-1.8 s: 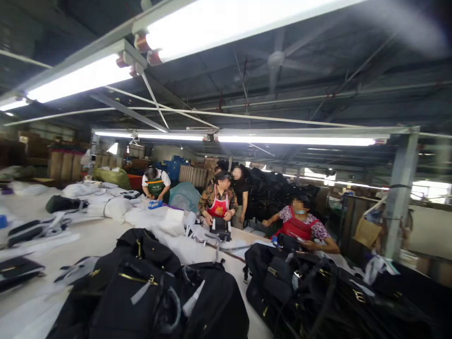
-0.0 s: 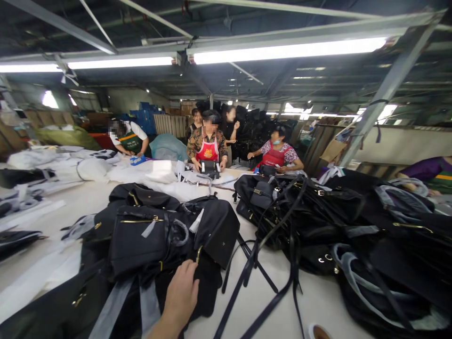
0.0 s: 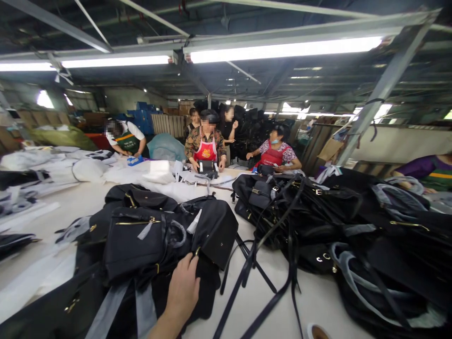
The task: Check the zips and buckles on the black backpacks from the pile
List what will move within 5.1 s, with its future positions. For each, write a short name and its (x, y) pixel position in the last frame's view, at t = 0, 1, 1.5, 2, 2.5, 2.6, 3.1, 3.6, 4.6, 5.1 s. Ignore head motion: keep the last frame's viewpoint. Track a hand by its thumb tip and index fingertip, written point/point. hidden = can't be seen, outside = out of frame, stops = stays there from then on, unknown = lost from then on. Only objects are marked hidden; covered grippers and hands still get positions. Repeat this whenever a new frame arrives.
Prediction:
black flap backpack with gold zip and clasp: (210, 240) outside outside outside outside outside outside outside outside outside
left hand: (197, 274)/(201, 257) (222, 288)/(215, 306) outside outside outside outside outside (174, 331)/outside outside outside

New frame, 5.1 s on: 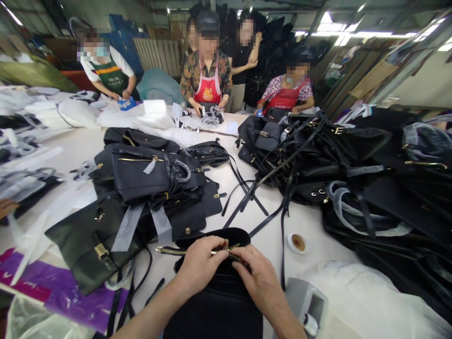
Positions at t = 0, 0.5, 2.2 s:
black flap backpack with gold zip and clasp: (215, 292) (214, 273) (225, 289)
left hand: (226, 252)/(231, 251) (222, 214)/(220, 222) (202, 335)/(208, 286)
right hand: (237, 263)/(228, 255) (250, 268)/(247, 260) (254, 297)/(264, 256)

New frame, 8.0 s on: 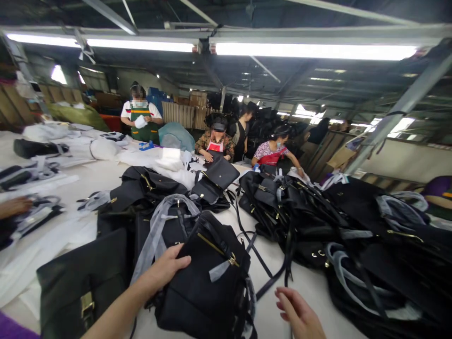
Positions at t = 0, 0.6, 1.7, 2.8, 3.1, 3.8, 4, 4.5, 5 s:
black backpack with gold back zip: (206, 278) (237, 301) outside outside outside outside outside outside outside
left hand: (194, 263)/(198, 255) outside/(261, 315) (221, 297)/(218, 306) outside unknown
right hand: (276, 294)/(273, 294) (263, 296)/(241, 303) unknown

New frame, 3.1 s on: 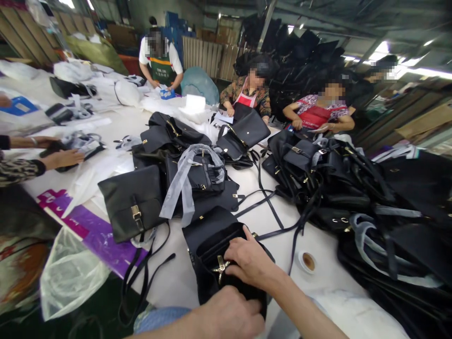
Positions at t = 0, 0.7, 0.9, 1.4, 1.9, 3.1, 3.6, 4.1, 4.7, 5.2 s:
black backpack with gold back zip: (226, 264) (239, 280) (240, 277) (240, 275) stops
right hand: (225, 277)/(225, 268) (231, 274)/(225, 276) (229, 276)/(226, 277) (226, 265)/(224, 272) (227, 268)/(229, 275) (231, 273)/(232, 279) (229, 264)/(233, 272) (226, 258)/(228, 265) (231, 246)/(232, 255) (229, 258)/(225, 257)

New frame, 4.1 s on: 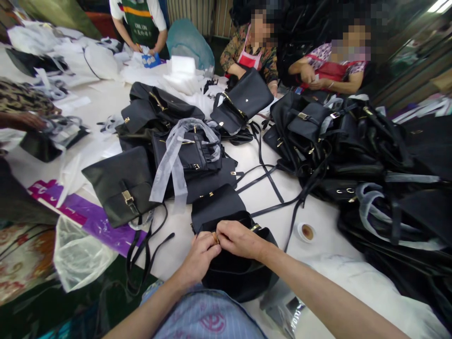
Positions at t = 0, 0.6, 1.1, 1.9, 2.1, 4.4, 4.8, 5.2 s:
black backpack with gold back zip: (234, 250) (234, 249) (235, 250) (235, 248) (234, 252) (224, 207) (223, 235) (224, 233)
left hand: (221, 247)/(219, 255) (219, 246)/(220, 257) (217, 242)/(218, 251) (220, 239)/(219, 247) (216, 242)/(217, 245) (218, 212)/(218, 212) (197, 209)/(203, 213) (209, 215)/(209, 219)
right hand: (221, 237)/(223, 243) (226, 225)/(227, 233) (224, 236)/(220, 236) (225, 221)/(222, 229) (222, 229)/(224, 236) (215, 213)/(209, 217) (216, 218)/(215, 224) (214, 218)/(213, 223)

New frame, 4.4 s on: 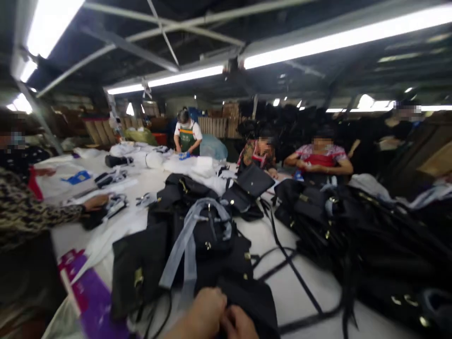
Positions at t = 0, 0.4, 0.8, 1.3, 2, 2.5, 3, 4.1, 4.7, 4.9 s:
black backpack with gold back zip: (239, 311) outside outside outside outside outside outside outside outside outside
left hand: (231, 319)/(230, 319) (207, 308)/(212, 316) (219, 321)/(219, 329) (216, 308)/(218, 312) (227, 331)/(226, 334) (212, 293)/(215, 294) (227, 325)/(230, 335) (223, 317)/(223, 326) (233, 331)/outside (230, 332)/outside
right hand: (227, 320)/(221, 328) (228, 329)/outside (227, 329)/outside (228, 328)/(225, 338) (231, 331)/outside (231, 332)/outside (236, 329)/outside outside (236, 332)/outside (237, 333)/outside

